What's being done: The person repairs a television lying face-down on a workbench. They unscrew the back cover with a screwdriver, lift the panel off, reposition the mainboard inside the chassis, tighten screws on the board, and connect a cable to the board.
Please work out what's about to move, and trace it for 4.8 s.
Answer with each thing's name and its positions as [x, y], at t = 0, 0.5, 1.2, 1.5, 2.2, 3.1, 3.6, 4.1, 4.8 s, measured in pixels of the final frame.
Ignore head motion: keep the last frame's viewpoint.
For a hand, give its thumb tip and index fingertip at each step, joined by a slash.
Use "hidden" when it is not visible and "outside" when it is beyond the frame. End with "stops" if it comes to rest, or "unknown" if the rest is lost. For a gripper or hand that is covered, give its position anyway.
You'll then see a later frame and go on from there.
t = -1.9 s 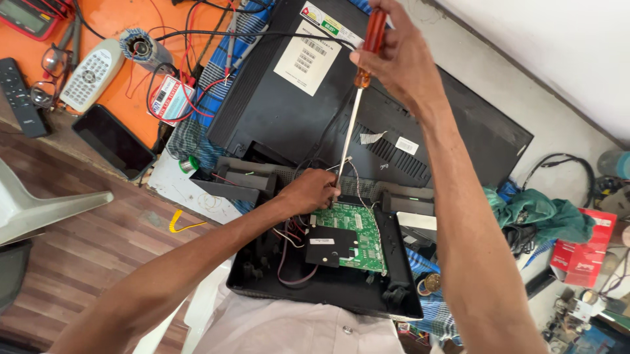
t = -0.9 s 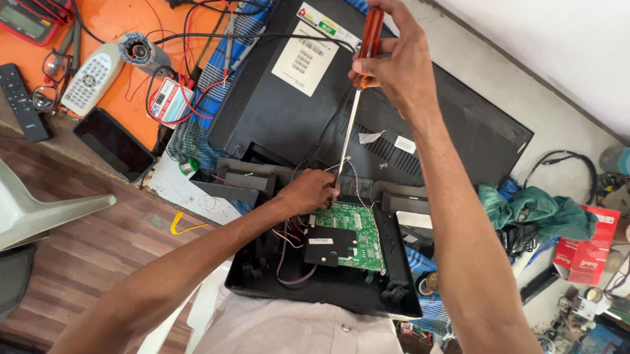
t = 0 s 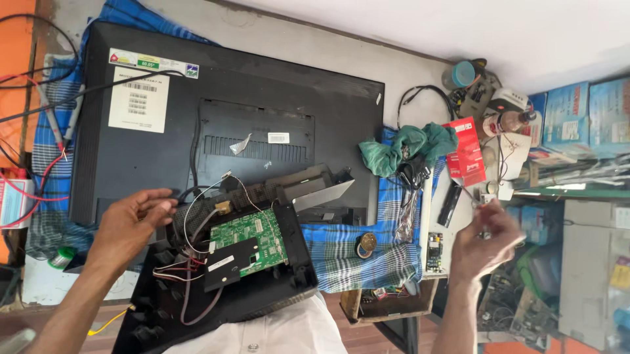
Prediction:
orange-handled screwdriver: [484, 233] [441, 241] [434, 230] stops
black TV back cover with green circuit board: [224, 270] [224, 270] [224, 270] [228, 268] [220, 251] [234, 245] [241, 244] [246, 248] [250, 253]
black power cord: [162, 74] [162, 74] [162, 74] [162, 74] [162, 74] [162, 74] [162, 74] [189, 75] [39, 83]
left hand: [168, 204]/[171, 193] [191, 218]/[194, 204] [113, 310]/[95, 260] [140, 307]/[137, 255] [142, 290]/[131, 243] [107, 264]/[139, 214] [170, 175]/[198, 154] [198, 162]/[197, 127] [81, 169]/[71, 162]
right hand: [483, 211]/[495, 218] [433, 250]/[439, 247] [376, 229]/[402, 207] [322, 221]/[303, 208] [288, 239]/[292, 212] [282, 250]/[302, 218] [309, 242]/[306, 221] [323, 237]/[306, 218] [315, 243]/[307, 218]

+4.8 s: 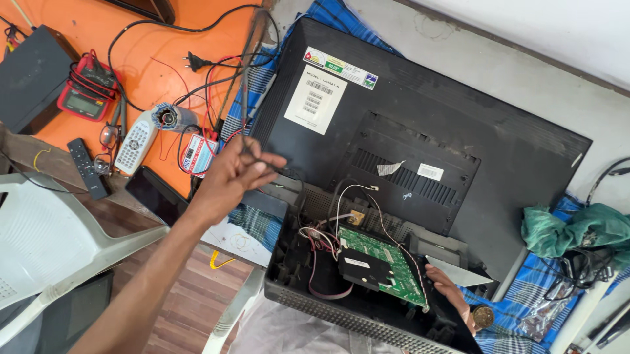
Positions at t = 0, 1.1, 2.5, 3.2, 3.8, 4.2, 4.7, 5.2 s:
black TV back cover with green circuit board: [364, 287] [353, 296] stops
black power cord: [246, 69] [210, 112] [178, 136] [165, 139] [170, 144] [180, 145] [198, 140] [188, 143]
left hand: [262, 165]/[258, 158] [262, 245]/[254, 233] [262, 238]/[274, 237] [259, 240]/[271, 238] [261, 246]/[273, 246] [264, 244]/[272, 244] [268, 245]/[274, 252] [266, 249]/[276, 248]
right hand: [433, 309]/[433, 277] [446, 310]/[425, 280] [288, 260]/[286, 245] [286, 257]/[282, 242] [286, 262]/[283, 250] [287, 256]/[281, 247] [290, 257]/[287, 250] [288, 267]/[286, 254]

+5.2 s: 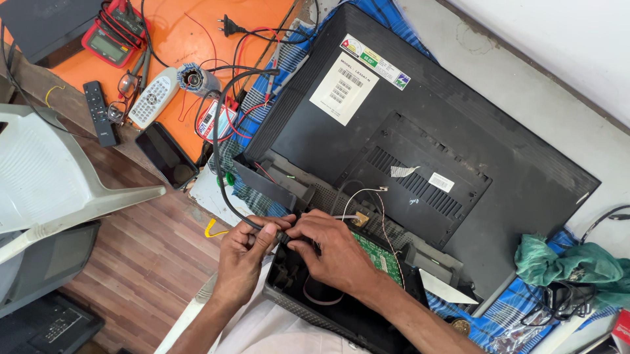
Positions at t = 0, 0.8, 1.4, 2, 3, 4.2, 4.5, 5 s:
black TV back cover with green circuit board: [345, 287] [345, 286] [344, 287] [344, 286] [357, 286] [364, 281] [362, 281] [356, 283]
black power cord: [219, 108] [220, 103] [226, 104] [233, 108] [223, 103] [260, 120] stops
thin white cable with connector: [352, 197] [352, 197] [352, 197] [352, 197] [352, 197] [348, 190] [358, 185] [348, 187]
left hand: [270, 227]/[280, 228] [265, 289]/[281, 233] [280, 266]/[284, 235] [284, 267]/[285, 229] [285, 264]/[283, 222] [295, 259]/[306, 211] [296, 256]/[305, 210] [292, 254]/[304, 208]
right hand: [290, 248]/[291, 236] [305, 278]/[291, 242] [302, 279]/[291, 239] [295, 242]/[296, 235] [357, 199]/[351, 182] [388, 199]/[391, 182] [395, 184]/[399, 180] [455, 233]/[457, 213]

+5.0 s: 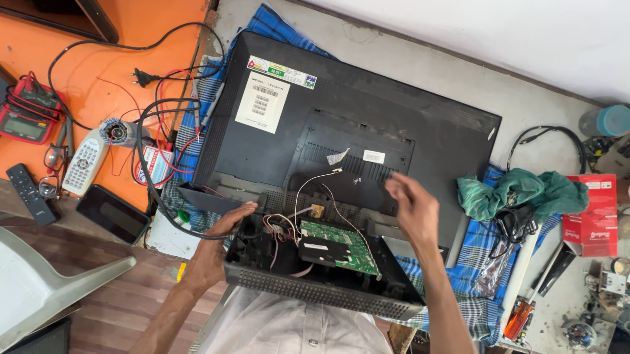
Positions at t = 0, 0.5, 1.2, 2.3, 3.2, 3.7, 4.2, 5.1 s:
black TV back cover with green circuit board: [323, 264] [320, 264] [317, 265] [343, 188] [335, 206] [334, 229] [331, 240] [333, 234]
thin white cable with connector: [302, 185] [302, 185] [302, 185] [302, 185] [302, 185] [302, 185] [294, 183] [311, 170]
left hand: [257, 257]/[254, 210] [256, 260]/[254, 215] [240, 243]/[245, 213] [295, 171]/[265, 181] [277, 203]/[259, 199] [264, 237]/[249, 218] [260, 243]/[250, 219] [262, 238]/[251, 213]
right hand: [398, 192]/[393, 174] [386, 272]/[382, 236] [356, 292]/[373, 267] [374, 216]/[395, 200] [368, 237]/[396, 209] [411, 249]/[391, 226] [336, 183]/[334, 168] [357, 144]/[354, 131]

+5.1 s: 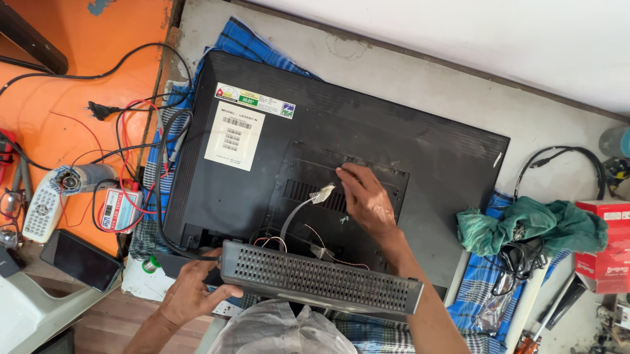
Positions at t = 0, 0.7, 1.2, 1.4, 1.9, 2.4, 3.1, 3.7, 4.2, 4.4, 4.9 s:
black TV back cover with green circuit board: [320, 280] [320, 281] [319, 286] [319, 289] [320, 298] [317, 309] [327, 271] [313, 292] [305, 311] [303, 319] [297, 311]
strip of whitish tape: [322, 194] [320, 195] [321, 199] [344, 199] [346, 196] [342, 187] [337, 174] [381, 204] [347, 212] [350, 215] [348, 217]
thin white cable with connector: [291, 215] [285, 214] [282, 214] [284, 215] [284, 215] [292, 218] [317, 202] [295, 235] stops
left hand: [239, 292]/[228, 259] [239, 294]/[227, 261] [238, 296]/[223, 263] [237, 298]/[222, 264] [239, 304]/[232, 264] [229, 304]/[232, 275] [243, 291]/[227, 276] [228, 301]/[229, 276] [229, 308]/[230, 276] [212, 324]/[228, 278] [206, 308]/[238, 292]
right hand: [343, 184]/[338, 172] [324, 201]/[324, 188] [329, 199]/[334, 175] [352, 196]/[352, 172] [337, 198]/[335, 185] [320, 188]/[323, 182] [343, 175]/[341, 169] [377, 207]/[380, 196] [356, 214]/[355, 204] stops

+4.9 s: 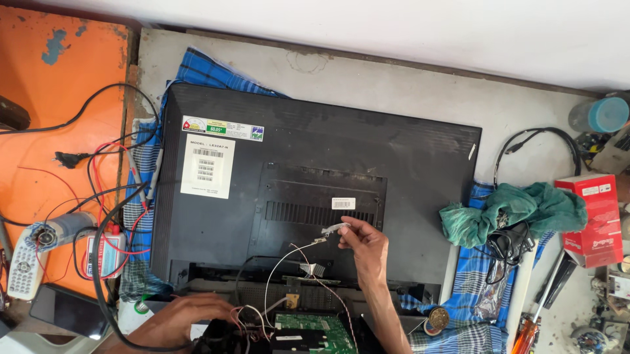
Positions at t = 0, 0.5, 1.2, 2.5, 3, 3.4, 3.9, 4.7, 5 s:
strip of whitish tape: [335, 228] [335, 231] [324, 238] [315, 242] [312, 249] [312, 247] [323, 231] [341, 223] [316, 227]
thin white cable with connector: [277, 265] [277, 265] [268, 269] [267, 271] [263, 281] [261, 291] [259, 298] [267, 286] [270, 281]
left hand: [202, 344]/[232, 322] [269, 245]/[273, 238] [317, 241]/[327, 237] [310, 247]/[316, 242] [305, 247]/[307, 241] [300, 243]/[302, 239] [314, 242]/[310, 212] [306, 229]/[297, 233] [304, 225]/[298, 231]
right hand: [343, 228]/[343, 217] [343, 232]/[343, 217] [330, 236]/[334, 211] [323, 236]/[323, 204] [326, 249]/[331, 216] [326, 249]/[332, 220] [340, 232]/[336, 224] [355, 228]/[352, 221] [332, 230]/[319, 211]

